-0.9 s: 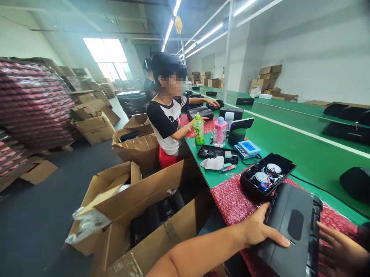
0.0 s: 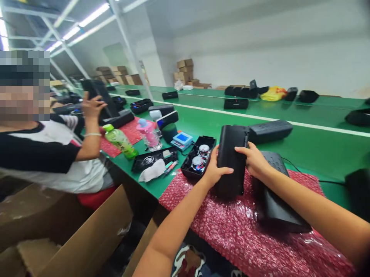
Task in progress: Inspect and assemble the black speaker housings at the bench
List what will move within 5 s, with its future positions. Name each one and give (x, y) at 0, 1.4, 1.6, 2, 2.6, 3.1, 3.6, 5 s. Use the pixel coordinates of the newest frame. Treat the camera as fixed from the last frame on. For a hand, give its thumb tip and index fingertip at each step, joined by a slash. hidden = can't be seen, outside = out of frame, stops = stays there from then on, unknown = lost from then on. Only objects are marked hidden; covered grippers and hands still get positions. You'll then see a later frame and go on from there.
left hand: (235, 170)/(220, 145) (233, 174)/(214, 150) stops
right hand: (234, 149)/(238, 141) (230, 164)/(233, 140) (229, 165)/(232, 139) (227, 169)/(236, 140) (224, 171)/(230, 143) (224, 170)/(229, 143) (224, 170)/(232, 140) (227, 170)/(235, 137)

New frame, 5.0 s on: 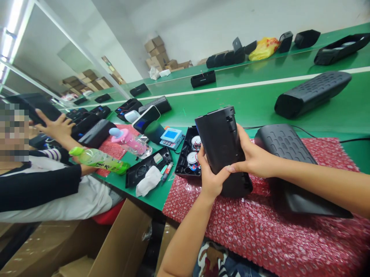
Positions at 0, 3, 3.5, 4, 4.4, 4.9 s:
black patterned speaker housing: (223, 152) hidden (263, 105) stops
black patterned speaker housing: (295, 171) (295, 171) (295, 171) (260, 173) (232, 155) (231, 156)
left hand: (233, 165)/(204, 145) (240, 171)/(242, 164) (269, 171)/(257, 157) (251, 156)/(251, 155) (225, 155)/(215, 132) (222, 159)/(213, 136)

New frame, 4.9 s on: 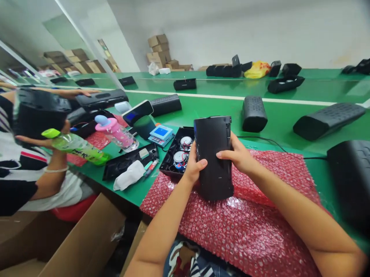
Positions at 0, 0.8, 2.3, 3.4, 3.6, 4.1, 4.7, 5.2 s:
right hand: (215, 154)/(216, 132) (212, 161)/(220, 128) (209, 170)/(216, 133) (211, 170)/(218, 132) stops

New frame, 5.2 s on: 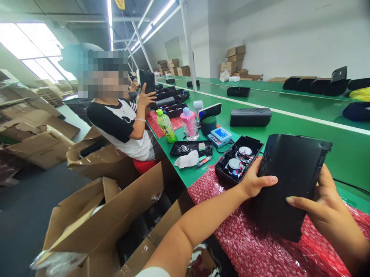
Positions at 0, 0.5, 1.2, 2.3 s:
black patterned speaker housing: (289, 186) (289, 187) (288, 186) (289, 179)
left hand: (281, 181)/(278, 159) (281, 181)/(279, 160) (281, 181)/(278, 159) (303, 202)/(274, 150)
right hand: (286, 197)/(304, 154) (286, 197)/(299, 156) (286, 196)/(302, 155) (293, 194)/(320, 153)

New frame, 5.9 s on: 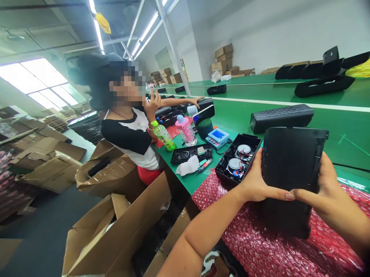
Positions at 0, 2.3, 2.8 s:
left hand: (305, 206)/(267, 146) (315, 211)/(309, 203) (306, 204)/(299, 197)

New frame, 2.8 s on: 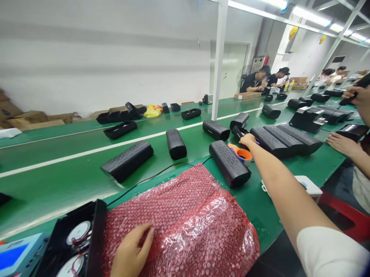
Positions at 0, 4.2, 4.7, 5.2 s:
open speaker housing with drivers: (241, 134) (136, 265) stops
left hand: (152, 231)/(152, 227) outside outside outside
right hand: (239, 139)/(242, 139) outside outside (103, 267)/outside

